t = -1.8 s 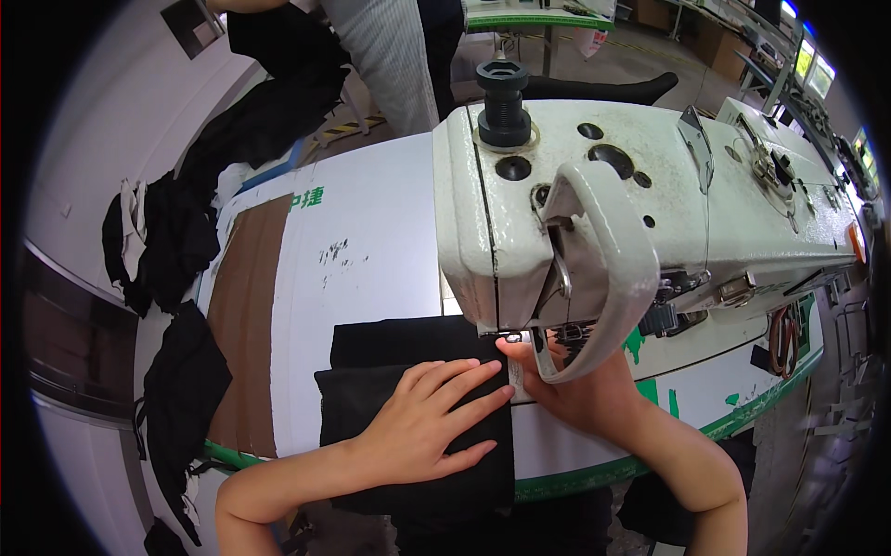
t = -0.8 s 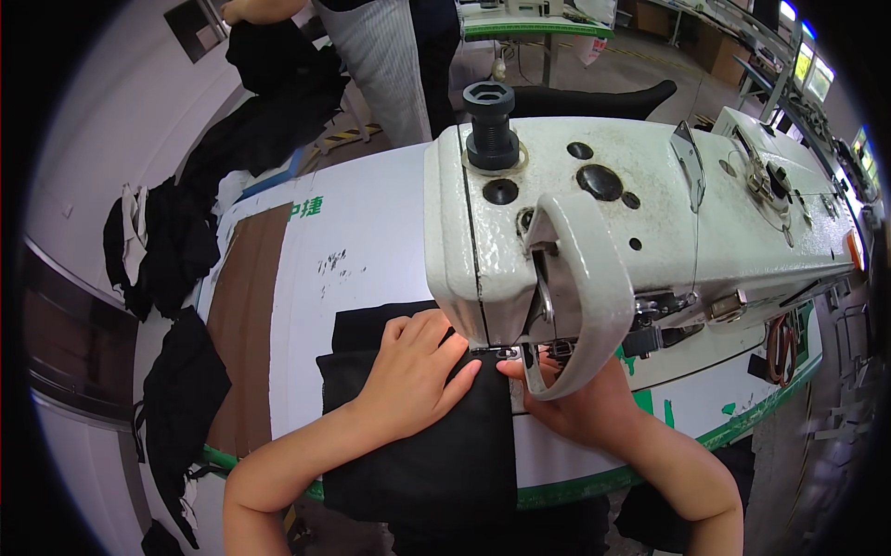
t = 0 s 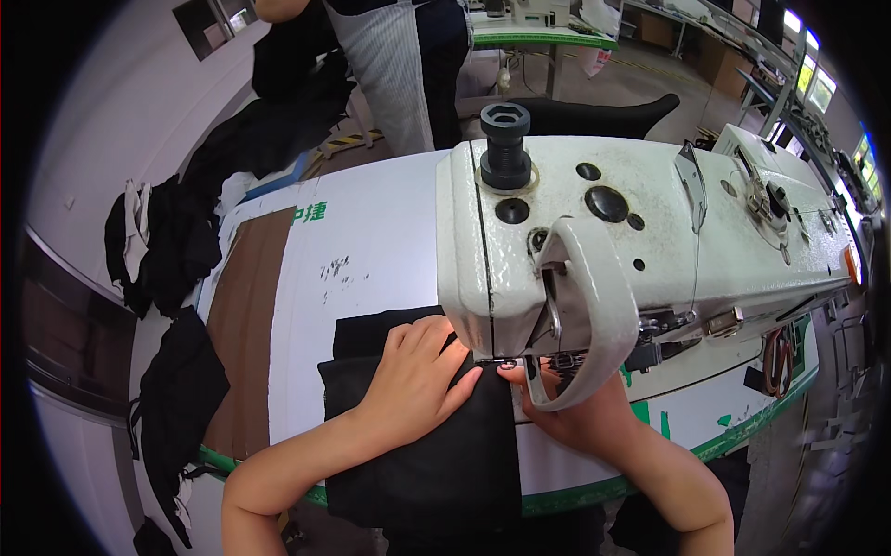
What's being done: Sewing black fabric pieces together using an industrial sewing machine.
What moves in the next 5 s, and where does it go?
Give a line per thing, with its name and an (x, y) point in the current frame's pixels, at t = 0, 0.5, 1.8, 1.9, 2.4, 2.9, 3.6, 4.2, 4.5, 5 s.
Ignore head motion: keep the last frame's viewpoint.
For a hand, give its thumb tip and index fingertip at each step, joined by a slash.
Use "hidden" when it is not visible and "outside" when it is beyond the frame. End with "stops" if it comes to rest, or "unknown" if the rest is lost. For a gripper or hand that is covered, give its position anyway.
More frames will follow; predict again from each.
black fabric panel with pocket piece: (422, 428) (423, 430) (420, 414) (421, 407) (426, 402) (422, 425) stops
left hand: (470, 378)/(462, 353) (477, 382)/(473, 371) (485, 453)/(510, 408) (487, 443)/(509, 396) (480, 411)/(497, 368) (485, 470)/(497, 452) (478, 469)/(498, 459) (480, 470)/(503, 460) (487, 470)/(507, 461) (485, 482)/(511, 464)
right hand: (525, 400)/(521, 381) (526, 401)/(520, 380) (528, 404)/(515, 382) (530, 403)/(517, 381) (535, 400)/(536, 386) (541, 497)/(521, 484) (533, 490)/(521, 474) (535, 491)/(515, 476) (534, 490)/(514, 476) (542, 489)/(523, 480)

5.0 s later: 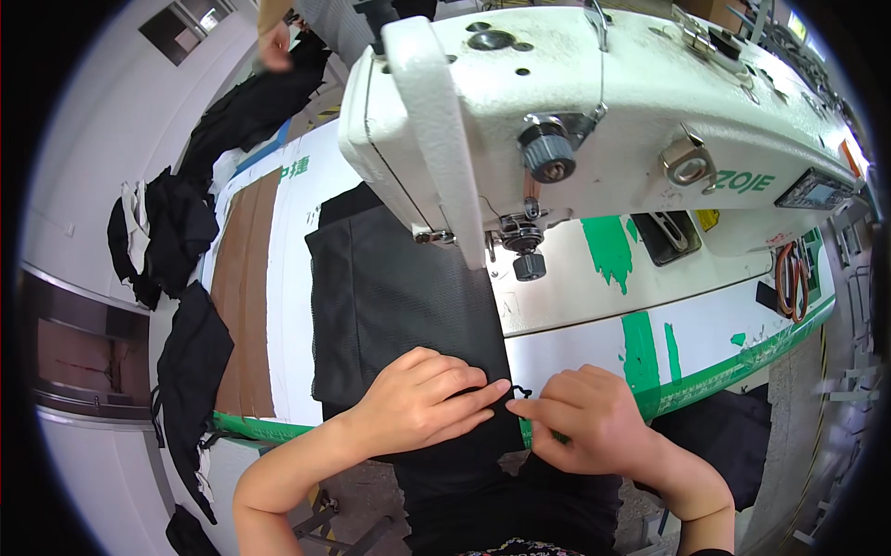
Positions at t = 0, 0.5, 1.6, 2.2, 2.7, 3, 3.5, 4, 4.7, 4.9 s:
black fabric panel with pocket piece: (412, 350) (408, 342) (391, 286) (392, 281) (389, 261) (382, 263) (320, 305) (345, 323) (372, 313) (366, 302)
left hand: (482, 413)/(506, 389) (481, 435)/(504, 394) (468, 331)/(471, 302) (467, 326)/(475, 294) (453, 281)/(433, 273) (453, 421)/(430, 379) (240, 423)/(236, 405) (232, 259)/(241, 255) (258, 205)/(256, 191) (268, 211)/(258, 169)
right hand: (542, 418)/(519, 407) (530, 335)/(500, 321) (530, 328)/(529, 303) (519, 312)/(519, 304) (534, 315)/(538, 297) (536, 318)/(531, 299) (420, 330)/(392, 298) (454, 447)/(439, 426) (487, 431)/(487, 420) (484, 428)/(479, 409)

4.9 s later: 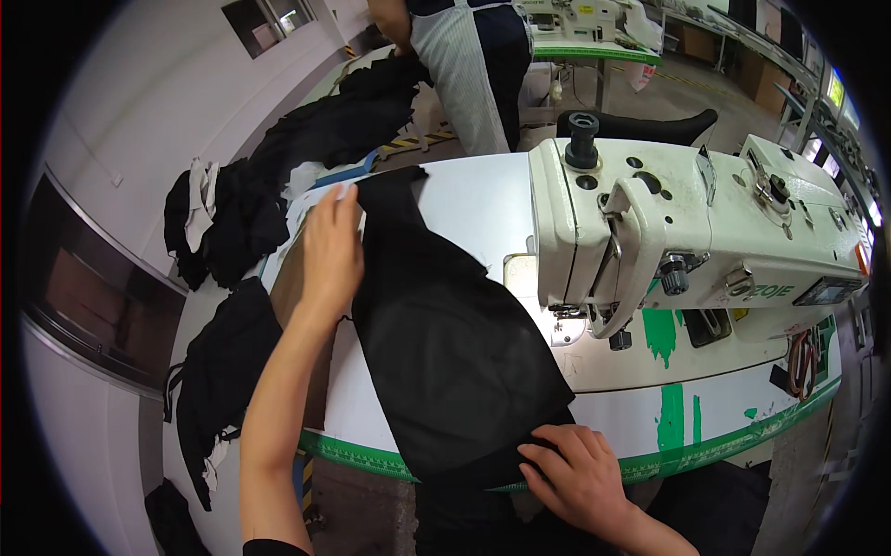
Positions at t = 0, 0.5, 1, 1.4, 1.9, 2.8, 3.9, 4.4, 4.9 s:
black fabric panel with pocket piece: (445, 341) (450, 349) (460, 343) (468, 347) (460, 343) (455, 338) (465, 353) (478, 339) (478, 334)
left hand: (354, 233)/(355, 191) (434, 300)/(435, 269) (488, 284)/(497, 255) unknown
right hand: (528, 468)/(528, 450) (521, 499)/(521, 485) (573, 455)/(576, 440) (553, 451)/(556, 435) (548, 442)/(560, 424) (385, 444)/(422, 372) (560, 408)/(561, 379) (576, 368)/(571, 344) (576, 365)/(575, 351)

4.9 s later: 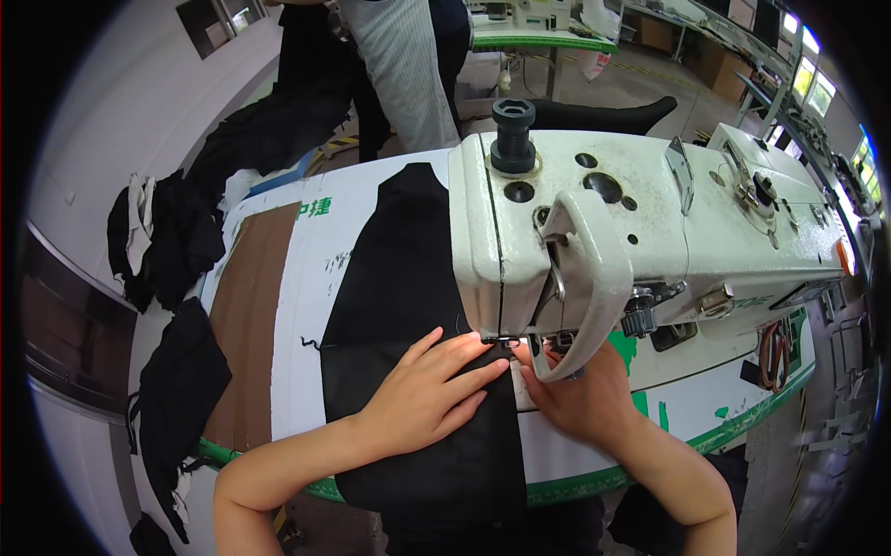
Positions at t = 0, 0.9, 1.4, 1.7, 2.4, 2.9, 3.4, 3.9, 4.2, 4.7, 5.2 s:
black fabric panel with pocket piece: (419, 350) (417, 348) (416, 344) (416, 339) (414, 340) (413, 325) (410, 307) (411, 315) (410, 319) (410, 312) (408, 309)
right hand: (529, 376)/(526, 361) (527, 380)/(523, 364) (528, 384)/(532, 370) (531, 388)/(546, 377) (528, 397)/(515, 380) (526, 398)/(512, 377) (527, 392)/(524, 374) (535, 386)/(537, 378) (542, 401)/(519, 391) (551, 465)/(528, 450) (538, 388)/(522, 371)

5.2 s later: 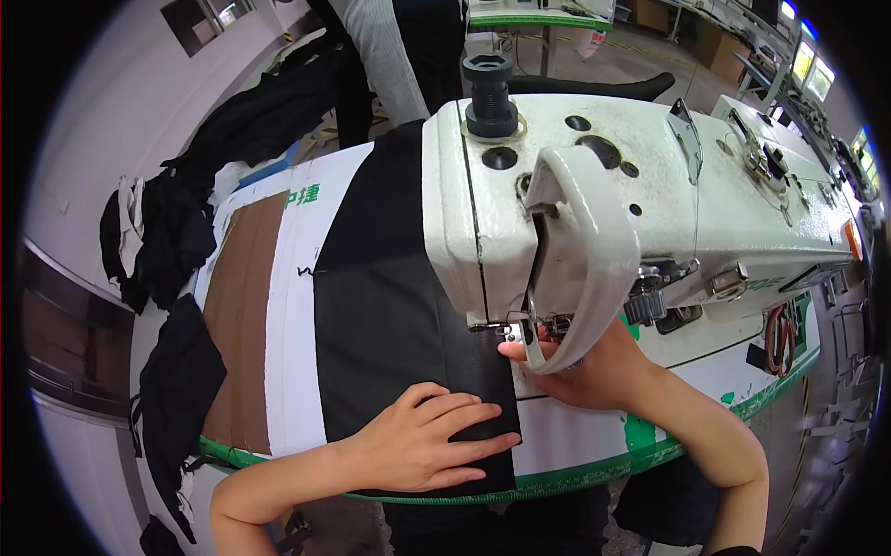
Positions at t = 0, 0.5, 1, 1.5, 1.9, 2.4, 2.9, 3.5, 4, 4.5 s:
black fabric panel with pocket piece: (400, 295) (390, 281) (384, 264) (379, 254) (379, 254) (376, 250) (378, 247) (377, 250) (387, 238) (372, 340)
left hand: (482, 470)/(514, 439) (475, 456)/(510, 425) (469, 416)/(503, 386) (467, 387)/(505, 355) (466, 397)/(495, 360) (462, 385)/(491, 351) (459, 383)/(478, 343) (455, 377)/(488, 347) (455, 344)/(458, 306) (409, 504)/(427, 462)
right hand: (537, 374)/(520, 356) (533, 376)/(546, 362) (534, 374)/(545, 364) (544, 359)/(547, 355) (536, 375)/(544, 361) (543, 360)/(548, 355) (527, 383)/(505, 353) (530, 377)/(545, 363) (543, 369)/(552, 354) (515, 407)/(485, 392)

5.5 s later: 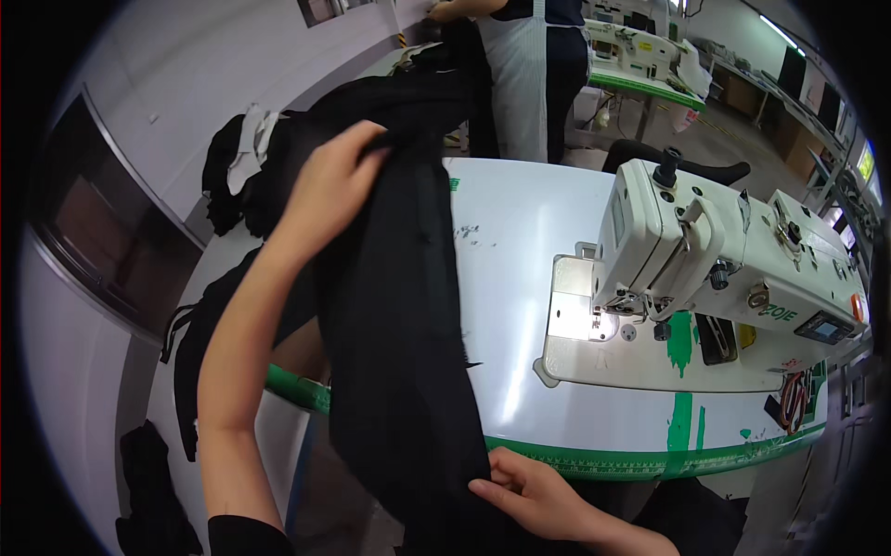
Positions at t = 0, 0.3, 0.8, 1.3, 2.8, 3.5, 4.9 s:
black fabric panel with pocket piece: (401, 327) (453, 352) (462, 373) (481, 386) (508, 380) stops
left hand: (376, 154)/(376, 134) (491, 274)/(506, 246) (504, 400)/(521, 340) (530, 395)/(548, 338) (554, 352)/(562, 336) (570, 305)/(576, 277) (576, 302)/(574, 281)
right hand: (469, 487)/(482, 484) (503, 495)/(506, 486) (537, 516)/(541, 509) (542, 478)/(540, 460) (590, 383)/(589, 362) stops

